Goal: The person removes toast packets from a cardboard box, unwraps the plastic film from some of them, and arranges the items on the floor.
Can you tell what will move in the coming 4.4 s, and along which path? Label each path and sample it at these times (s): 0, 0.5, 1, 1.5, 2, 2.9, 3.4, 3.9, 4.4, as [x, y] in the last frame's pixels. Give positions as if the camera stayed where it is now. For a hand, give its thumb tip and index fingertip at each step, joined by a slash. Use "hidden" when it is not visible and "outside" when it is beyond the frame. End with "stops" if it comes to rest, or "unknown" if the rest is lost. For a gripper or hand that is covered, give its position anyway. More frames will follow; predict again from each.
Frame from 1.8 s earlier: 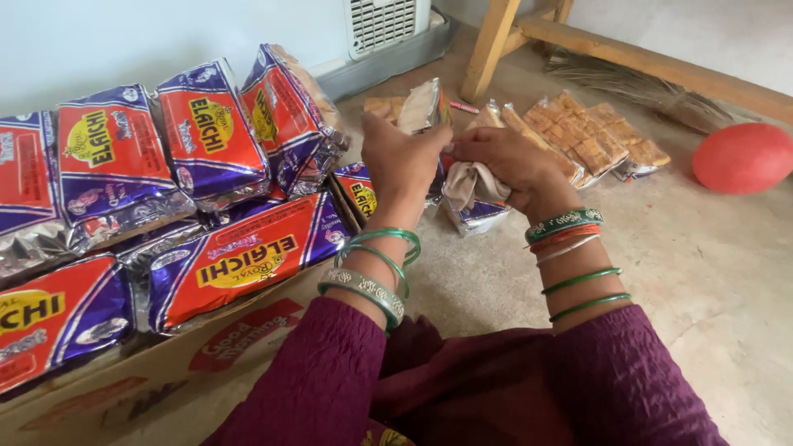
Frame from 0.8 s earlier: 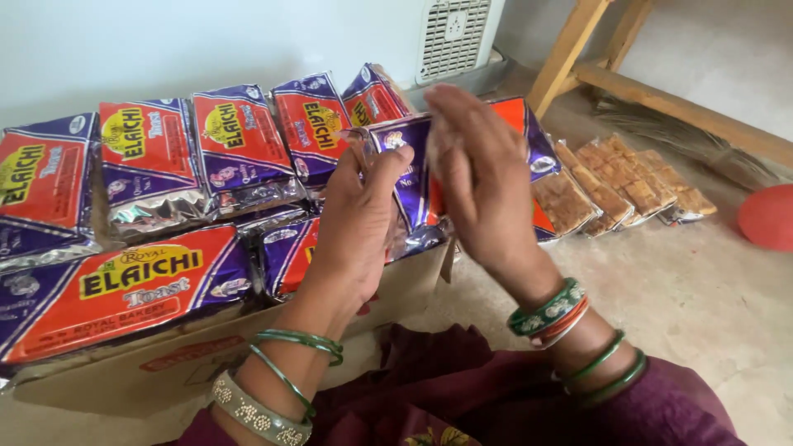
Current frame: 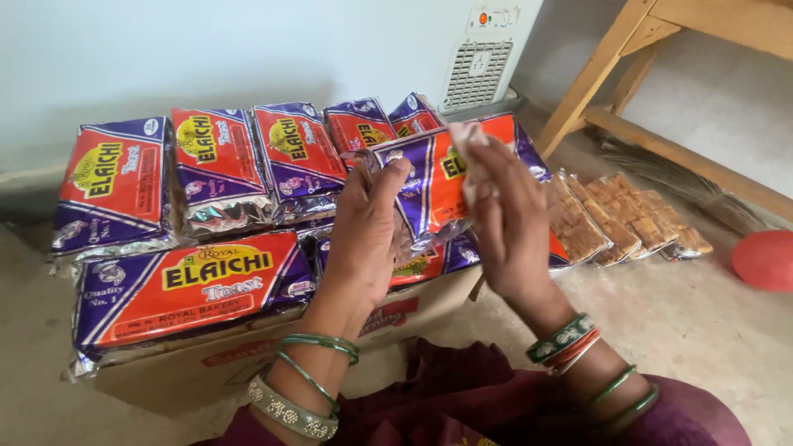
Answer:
red and purple Elaichi toast packet: [452, 173] [485, 193] [443, 183] [447, 183] [451, 147] [403, 130] [413, 127] [429, 146] [449, 174]
small beige cloth: [468, 149] [419, 173] [464, 125] [523, 123] hidden hidden [451, 155] [404, 166] [480, 96]
left hand: [402, 160]/[395, 173] [435, 203]/[423, 169] [422, 212]/[412, 147] [418, 208]/[401, 157] [375, 175]/[343, 120] [326, 145]/[352, 145] [338, 150]/[361, 157] [345, 157]/[375, 172] [375, 172]/[386, 149]
right hand: [486, 185]/[476, 143] [387, 150]/[386, 137] [465, 113]/[453, 119] [504, 114]/[500, 121] [378, 149]/[351, 115] [339, 199]/[311, 157] [428, 113]/[412, 111] [379, 151]/[362, 136] [492, 90]/[485, 86]

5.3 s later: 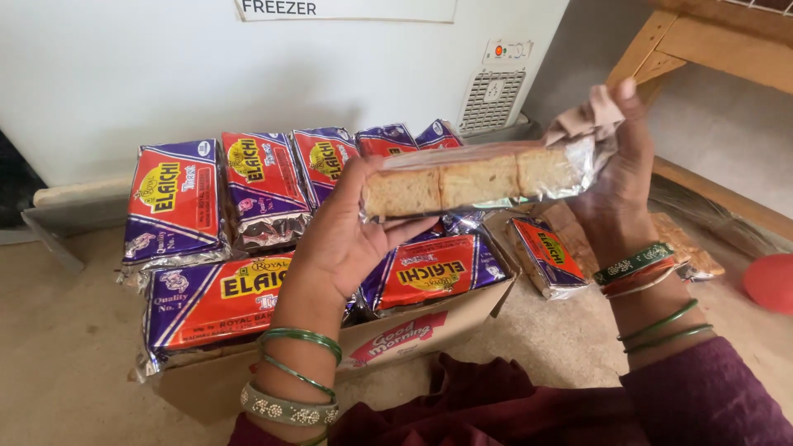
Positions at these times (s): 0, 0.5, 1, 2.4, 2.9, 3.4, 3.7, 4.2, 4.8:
red and purple Elaichi toast packet: [477, 180] [477, 187] [454, 183] [419, 131] [414, 145] [438, 223] [428, 236] [425, 239] [438, 245]
small beige cloth: [590, 124] [554, 137] [524, 147] [543, 14] [545, 50] [540, 236] [532, 229] [525, 229] [541, 230]
left hand: [364, 159]/[390, 161] [401, 183]/[415, 183] [428, 191]/[425, 189] [377, 169]/[366, 69] [358, 177]/[354, 98] [388, 238]/[412, 195] [352, 251]/[399, 203] [425, 284]/[411, 202] [446, 299]/[434, 195]
right hand: [619, 90]/[597, 117] [424, 177]/[424, 167] [532, 134]/[527, 138] [514, 12]/[498, 9] [516, 46]/[496, 45] [509, 181]/[498, 206] [508, 211]/[503, 212] [503, 230]/[518, 223] [521, 232]/[534, 227]

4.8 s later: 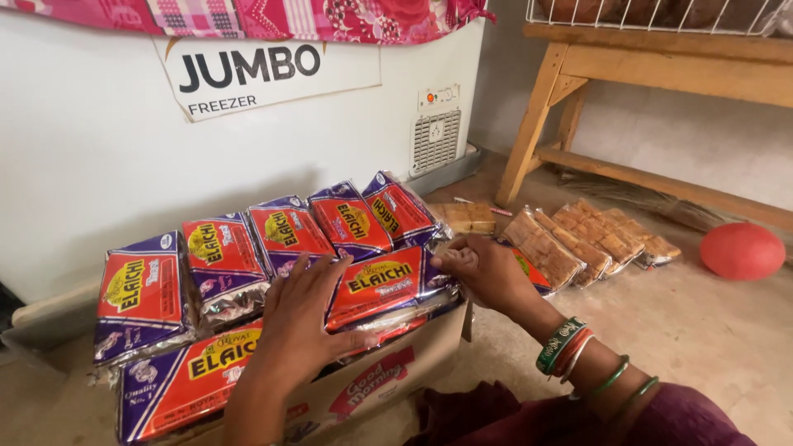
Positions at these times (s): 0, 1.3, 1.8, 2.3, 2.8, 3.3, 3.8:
red and purple Elaichi toast packet: [384, 285] [323, 298] stops
red and purple Elaichi toast packet: hidden [442, 260] [464, 253] [503, 182] [503, 215] [444, 240] [422, 231]
small beige cloth: [456, 256] [483, 254] [486, 257] [527, 215] [534, 177] [469, 199] hidden
left hand: [375, 338]/[349, 249] [459, 255]/[429, 271] [467, 259]/[440, 258] [522, 200]/[485, 194] [482, 225]/[457, 210] [401, 240]/[399, 227] [354, 247]/[356, 234]
right hand: [436, 263]/[453, 254] [475, 259]/[475, 254] [479, 260]/[478, 254] [522, 206]/[518, 202] [531, 171]/[531, 169] [472, 199]/[469, 183] [368, 252]/[352, 228]

